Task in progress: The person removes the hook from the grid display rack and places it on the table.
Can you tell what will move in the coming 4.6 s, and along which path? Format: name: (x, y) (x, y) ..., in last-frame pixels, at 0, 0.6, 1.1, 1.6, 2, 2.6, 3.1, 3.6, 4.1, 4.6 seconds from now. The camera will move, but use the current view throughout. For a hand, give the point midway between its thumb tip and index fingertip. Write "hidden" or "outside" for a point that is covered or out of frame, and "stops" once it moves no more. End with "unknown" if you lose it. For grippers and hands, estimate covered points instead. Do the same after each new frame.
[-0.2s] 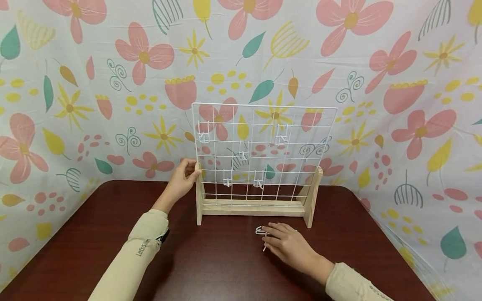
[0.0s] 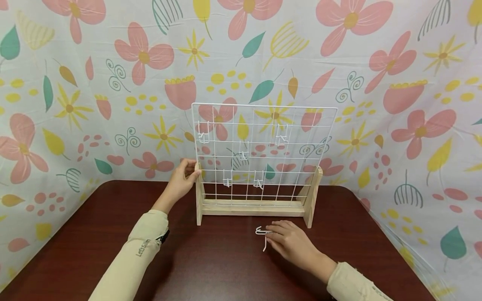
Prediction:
right hand: (274, 238) (281, 214) (289, 197) (291, 178) (290, 167) (293, 153) (290, 147) (292, 140) stops

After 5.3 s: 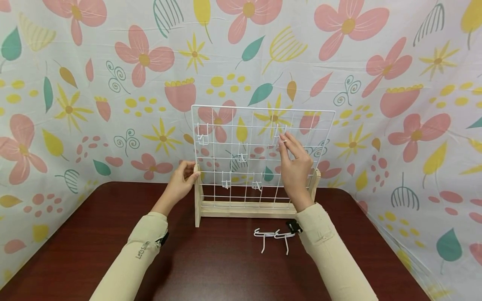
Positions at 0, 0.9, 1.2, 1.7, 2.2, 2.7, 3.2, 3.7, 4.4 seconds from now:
white metal hook: (282, 136) (285, 133) (284, 134) (283, 139) (277, 147) (273, 153) (267, 159) (260, 166) (248, 182)
right hand: (288, 138) (291, 137) (291, 139) (290, 144) (286, 151) (282, 159) (276, 166) (270, 173) (258, 190)

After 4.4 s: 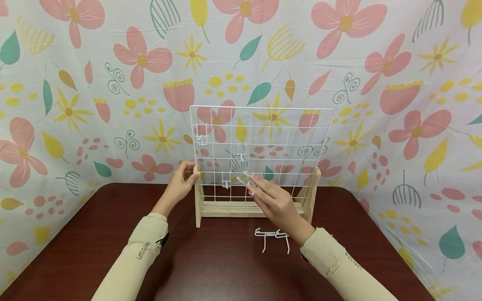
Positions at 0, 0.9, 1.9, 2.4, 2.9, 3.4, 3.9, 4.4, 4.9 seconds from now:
white metal hook: (247, 181) (247, 196) (246, 208) (246, 213) (244, 219) (243, 222) (242, 225) (241, 227) (240, 229)
right hand: (257, 190) (258, 204) (255, 217) (255, 221) (252, 225) (249, 228) (248, 231) (248, 234) (248, 236)

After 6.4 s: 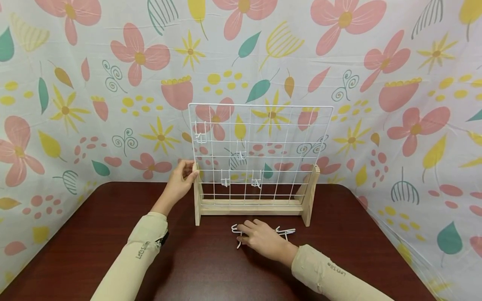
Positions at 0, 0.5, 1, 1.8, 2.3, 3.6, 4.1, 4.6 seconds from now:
right hand: (248, 240) (248, 240) (246, 239) (259, 209) (265, 195) (266, 183) stops

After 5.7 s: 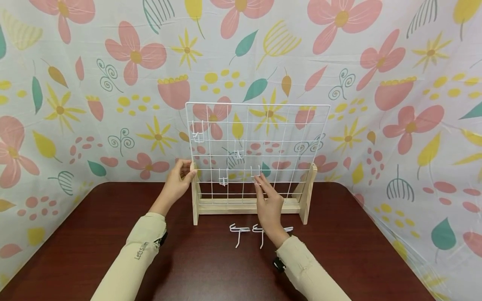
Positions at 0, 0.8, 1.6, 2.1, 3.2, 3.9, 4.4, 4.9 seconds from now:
white metal hook: (256, 177) (251, 179) (241, 186) (231, 191) (217, 209) (215, 216) (215, 219) (217, 222)
right hand: (263, 180) (258, 184) (248, 193) (239, 199) (226, 217) (222, 224) (221, 228) (223, 229)

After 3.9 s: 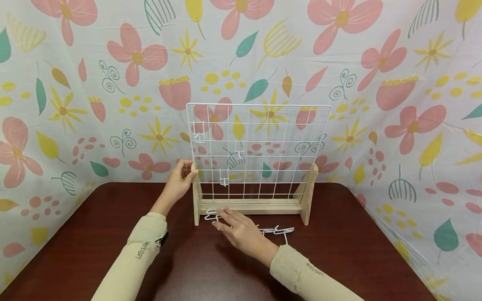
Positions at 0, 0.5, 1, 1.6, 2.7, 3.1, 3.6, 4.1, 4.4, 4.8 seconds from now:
white metal hook: (216, 217) (215, 220) (217, 222) (217, 228) stops
right hand: (223, 224) (222, 228) (223, 229) (224, 233) (222, 241) (222, 239) (224, 228) (229, 222) (230, 217) (232, 207)

